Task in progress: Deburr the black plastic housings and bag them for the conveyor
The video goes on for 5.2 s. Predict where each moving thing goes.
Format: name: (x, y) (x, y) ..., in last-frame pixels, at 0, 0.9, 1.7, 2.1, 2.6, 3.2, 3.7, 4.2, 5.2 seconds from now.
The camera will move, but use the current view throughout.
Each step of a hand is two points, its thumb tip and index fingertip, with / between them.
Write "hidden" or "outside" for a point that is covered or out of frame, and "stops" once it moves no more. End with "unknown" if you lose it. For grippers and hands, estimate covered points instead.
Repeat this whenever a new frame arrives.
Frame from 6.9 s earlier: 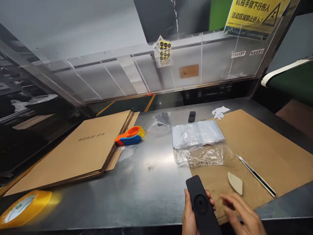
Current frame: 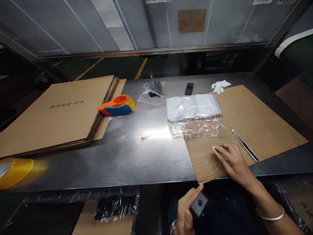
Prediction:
black plastic housing: (198, 206) (207, 194) (193, 192) (187, 185) (179, 180) (175, 181) (174, 182) (169, 184) (157, 202)
utility knife: (245, 145) (245, 145) (241, 143) (228, 183) (206, 206) (201, 215) (201, 214) (201, 213) hidden
left hand: (188, 209)/(202, 185) (194, 175)/(215, 189) (184, 172)/(204, 175) (177, 170)/(194, 167) (166, 172)/(181, 164) (161, 177)/(182, 173) (161, 184)/(177, 168) (154, 190)/(165, 167) (143, 227)/(148, 183)
right hand: (220, 156)/(214, 148) (213, 170)/(201, 166) (240, 141)/(239, 141) (229, 178)/(223, 181) (206, 210)/(208, 223) (201, 216)/outside (199, 216)/outside (200, 213)/(206, 231) unknown

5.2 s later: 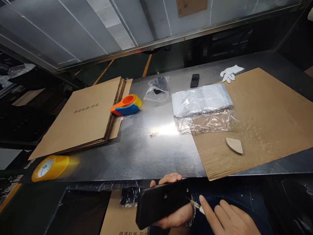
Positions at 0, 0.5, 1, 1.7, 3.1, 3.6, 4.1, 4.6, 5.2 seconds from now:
black plastic housing: (164, 201) (165, 193) (172, 183) (180, 177) (188, 178) (186, 180) (187, 180) (187, 180) (191, 177)
utility knife: hidden hidden (210, 200) (217, 197) (219, 201) (217, 205) (219, 205) (220, 203) (219, 199)
left hand: (151, 226)/(154, 182) (151, 210)/(156, 176) (156, 187)/(166, 166) (167, 175)/(176, 161) (176, 168)/(189, 159) (173, 172)/(186, 159) (174, 173)/(185, 159) (174, 171)/(192, 173) (181, 166)/(197, 170)

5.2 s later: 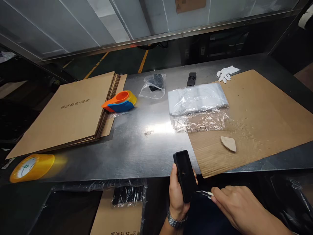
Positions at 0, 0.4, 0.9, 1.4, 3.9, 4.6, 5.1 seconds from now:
black plastic housing: (185, 175) (187, 175) (184, 175) (199, 178) (195, 183) (202, 189) (212, 151)
utility knife: (212, 195) (212, 195) (212, 206) (200, 194) (216, 190) (220, 165) (256, 135)
left hand: (176, 163)/(191, 168) (178, 163)/(193, 171) (174, 163)/(189, 160) (191, 167)/(199, 168) (184, 168)/(201, 170) (194, 169)/(213, 188) (208, 142)/(207, 136)
right hand: (214, 195)/(218, 203) (215, 195)/(216, 201) (210, 204)/(213, 219) (198, 201)/(205, 202) (208, 202)/(200, 178) (210, 167)/(204, 157) (248, 127)/(246, 123)

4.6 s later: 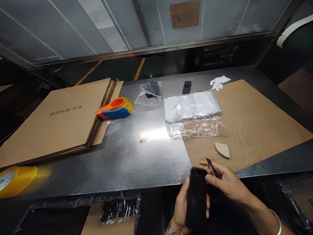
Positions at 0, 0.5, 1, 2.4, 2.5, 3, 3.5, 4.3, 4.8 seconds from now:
black plastic housing: (197, 198) (206, 157) (204, 155) (202, 161) (202, 161) (202, 161) (202, 161) (220, 168) (213, 175)
utility knife: (215, 172) (248, 140) (240, 142) stops
small clear plastic bag: hidden hidden (190, 128) (197, 157) (199, 163) (209, 163) (200, 157) (189, 139) (200, 148)
left hand: (189, 177)/(208, 196) (203, 149)/(201, 143) (200, 149)/(195, 140) (185, 153)/(185, 153) (185, 154)/(185, 154) (178, 159)/(172, 156) (194, 162)/(193, 159) (192, 149)/(196, 146) (196, 159)/(200, 154)
right hand: (205, 175)/(199, 164) (240, 133)/(238, 129) (194, 125)/(195, 127) (209, 159)/(205, 157) (211, 159)/(208, 163) (218, 155)/(216, 160) (206, 159)/(206, 164) (223, 170)/(221, 177) (220, 172)/(222, 183)

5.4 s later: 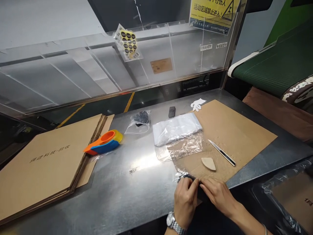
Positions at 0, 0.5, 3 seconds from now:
black plastic housing: (198, 187) (194, 180) hidden
right hand: (202, 185)/(200, 188) (199, 176)/(202, 183) (168, 112)/(166, 110)

